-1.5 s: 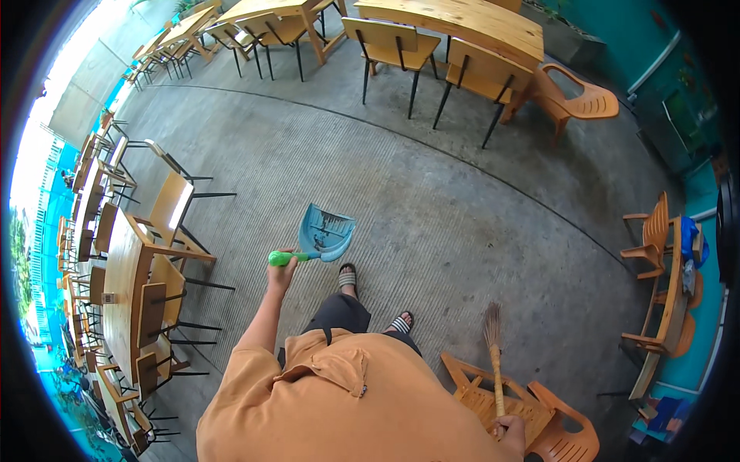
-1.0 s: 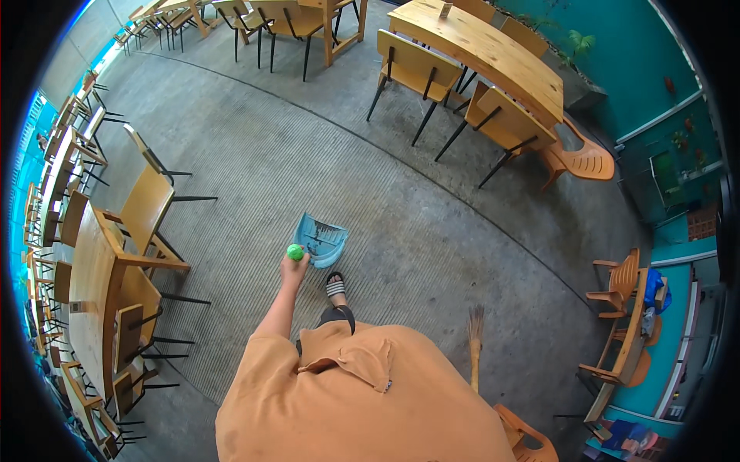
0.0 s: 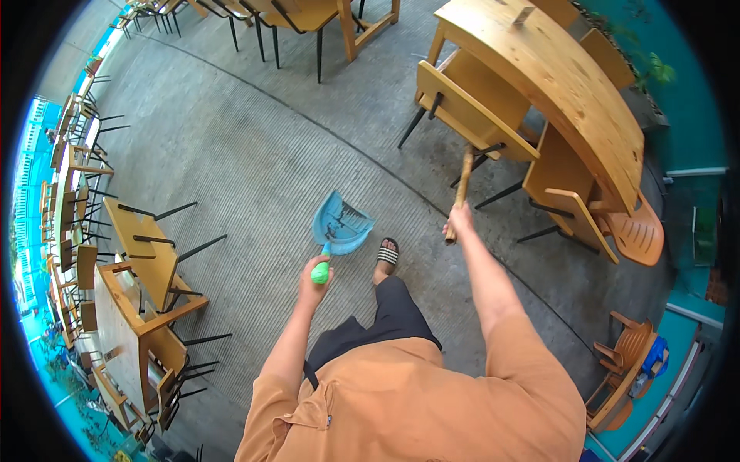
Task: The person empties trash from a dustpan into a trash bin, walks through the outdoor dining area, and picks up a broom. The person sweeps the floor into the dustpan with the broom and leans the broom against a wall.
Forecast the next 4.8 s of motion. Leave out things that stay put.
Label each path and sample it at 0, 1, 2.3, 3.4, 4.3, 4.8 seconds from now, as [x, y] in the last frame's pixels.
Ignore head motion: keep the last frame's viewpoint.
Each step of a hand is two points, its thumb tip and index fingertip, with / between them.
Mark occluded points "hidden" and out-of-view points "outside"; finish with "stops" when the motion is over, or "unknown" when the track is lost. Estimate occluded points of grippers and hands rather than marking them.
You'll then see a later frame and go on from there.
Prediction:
blue dustpan with green handle: [339, 231] [353, 191] [332, 50] [342, 38] [376, 0] outside
stick broom with bamboo handle: [464, 185] [419, 225] [396, 28] [375, 31] outside outside
left hand: [331, 267]/[327, 256] [351, 217]/[348, 207] [318, 70]/[317, 64] [335, 50]/[335, 46] [358, 12]/[360, 8] outside
right hand: [456, 204]/[459, 200] [433, 270]/[443, 261] [389, 43]/[402, 45] [375, 37]/[389, 45] outside/[418, 9] outside

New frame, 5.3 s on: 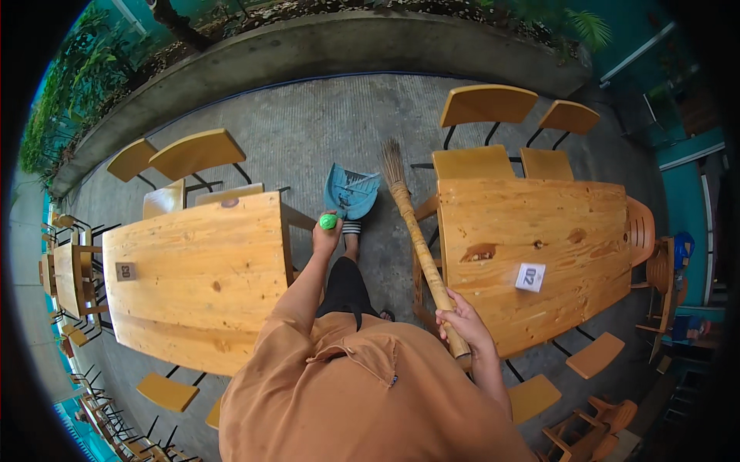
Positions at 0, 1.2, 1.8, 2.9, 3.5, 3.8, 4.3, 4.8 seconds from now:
blue dustpan with green handle: [348, 198] [324, 117] [355, 73] [389, 56] [390, 55] [389, 58] [392, 56] [419, 43]
stick broom with bamboo handle: [419, 240] [385, 113] [429, 89] [413, 74] [404, 67] [400, 71] [419, 70] [419, 76]
left hand: [340, 218]/[334, 211] [324, 132]/[320, 126] [332, 84]/[334, 78] [375, 59]/[380, 58] [376, 58]/[380, 58] [374, 61]/[379, 58] [368, 55]/[374, 53] [393, 36]/[398, 35]
right hand: [437, 310]/[442, 285] [405, 132]/[414, 134] [424, 102]/[424, 108] [405, 74]/[412, 89] [401, 69]/[408, 82] [391, 76]/[399, 87] [396, 71]/[399, 83] [401, 78]/[397, 84]

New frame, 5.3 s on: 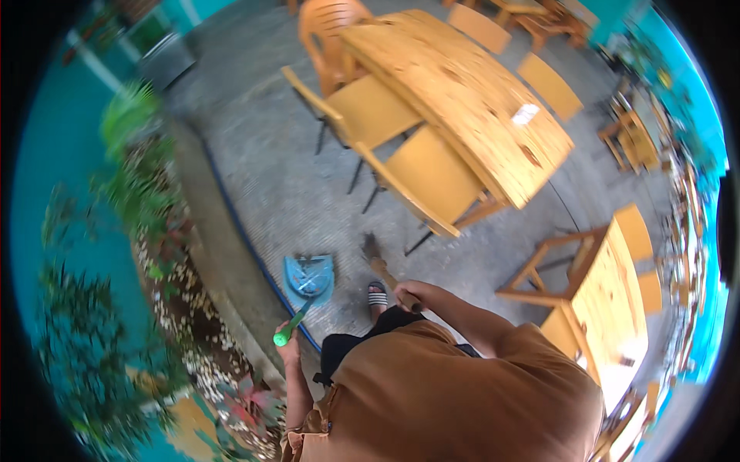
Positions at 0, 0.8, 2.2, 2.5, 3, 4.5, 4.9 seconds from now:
blue dustpan with green handle: [309, 285] [357, 261] [472, 388] [499, 423] [515, 445] [542, 458] [539, 451]
stick broom with bamboo handle: [387, 275] [427, 375] [457, 459] outside outside outside outside
left hand: [295, 327]/[289, 319] [308, 275]/[311, 267] [446, 369]/[452, 364] [488, 408]/[494, 403] [511, 432]/[515, 429] [541, 452]/[544, 451] [536, 447]/[540, 447]
right hand: [394, 288]/[396, 294] [417, 399]/[413, 402] outside outside outside outside outside

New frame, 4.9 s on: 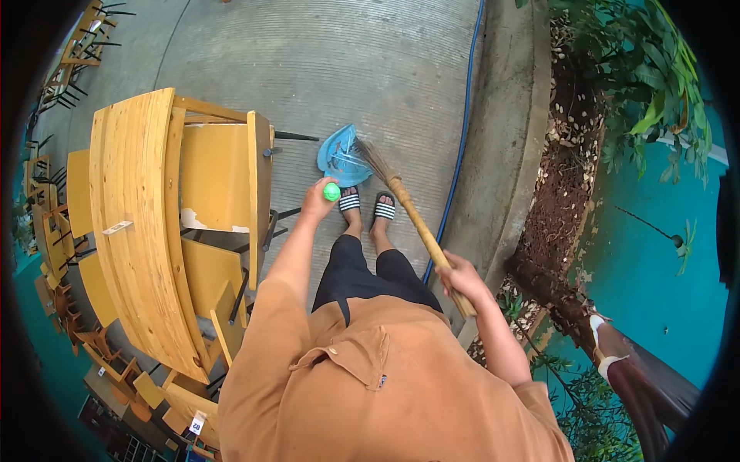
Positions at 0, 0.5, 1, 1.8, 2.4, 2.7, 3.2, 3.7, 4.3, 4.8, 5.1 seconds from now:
blue dustpan with green handle: [343, 163] [343, 163] [343, 114] [323, 15] outside outside outside [285, 11] [271, 51] [268, 56] [262, 56]
stick broom with bamboo handle: [416, 219] [457, 199] [461, 144] [466, 20] outside outside outside outside outside [195, 7] [189, 33]
left hand: [337, 192]/[334, 179] [334, 196]/[331, 183] [334, 142]/[328, 132] [308, 43]/[300, 39] [309, 1]/[302, 1] outside [304, 3]/[295, 6] [328, 13]/[317, 17] [294, 45]/[288, 55] [293, 56]/[293, 73] [295, 56]/[299, 71]
right hand: [438, 267]/[443, 247] [460, 245]/[460, 234] [472, 187]/[469, 185] [479, 40]/[478, 47] outside outside outside outside outside outside [216, 4]/[209, 12]

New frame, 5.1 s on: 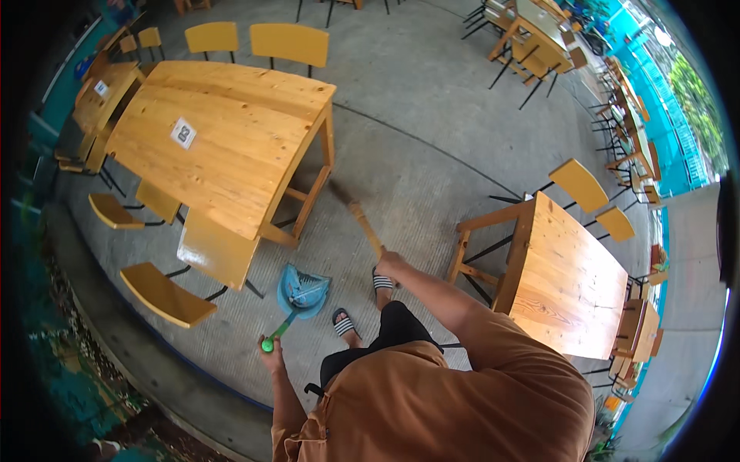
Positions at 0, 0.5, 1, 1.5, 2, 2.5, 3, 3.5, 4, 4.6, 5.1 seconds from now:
blue dustpan with green handle: [301, 297] [304, 302] [314, 302] [346, 294] [366, 305] [401, 240] [406, 173] [400, 156] [415, 99] [415, 54] [404, 39]
stick broom with bamboo handle: [364, 224] [378, 280] [394, 310] [434, 348] [421, 368] [434, 358] [470, 282] [493, 198] [506, 148] [501, 100] [473, 59]
left hand: [277, 331]/[267, 328] [272, 321]/[268, 323] [273, 320]/[269, 319] [292, 310]/[288, 304] [301, 327]/[297, 321] [322, 283]/[320, 277] [341, 212]/[338, 207] [351, 179]/[347, 178] [377, 118]/[370, 118] [393, 66]/[388, 68] [391, 53]/[386, 56]
right hand: [383, 262]/[386, 246] [406, 321]/[402, 306] [406, 351]/[408, 343] [429, 378]/[428, 382] [422, 386]/[419, 388] [447, 379]/[441, 382] [481, 311]/[476, 315] [501, 214]/[497, 219] [514, 163]/[511, 169] [510, 106]/[508, 112] [485, 62]/[485, 68]

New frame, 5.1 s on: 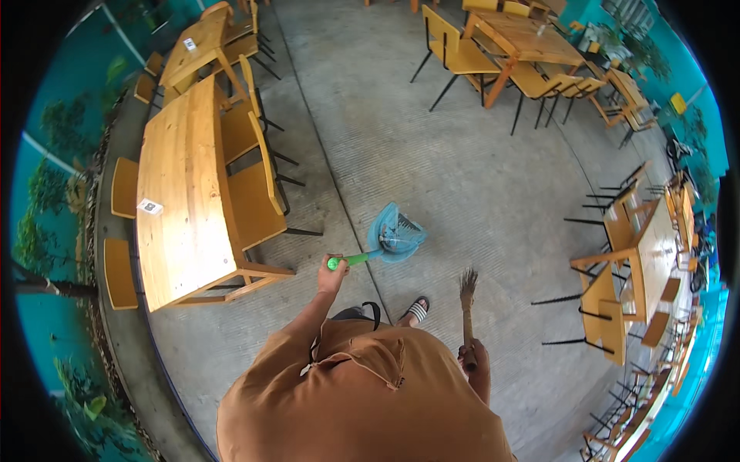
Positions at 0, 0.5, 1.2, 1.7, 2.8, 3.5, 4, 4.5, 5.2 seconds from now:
blue dustpan with green handle: [392, 238] [371, 218] [358, 194] [357, 220] [455, 317] [512, 343] [523, 348] [527, 353] [541, 407]
stick broom with bamboo handle: [467, 318] [482, 260] [459, 195] [442, 180] [470, 197] [502, 220] [508, 231] [509, 239] [500, 332]
left hand: [344, 255]/[341, 252] [338, 253]/[334, 251] [338, 229]/[333, 231] [361, 272]/[356, 274] [484, 346]/[481, 350] [530, 348]/[528, 351] [534, 344]/[531, 350] [539, 354]/[536, 357] [562, 387]/[560, 386]
right hand: [474, 336]/[467, 339] [491, 277]/[486, 282] [477, 206]/[477, 214] [456, 175]/[457, 182] [479, 197]/[483, 198] [528, 207]/[536, 206] [520, 223]/[528, 221] [514, 236]/[522, 232] [499, 323]/[505, 318]

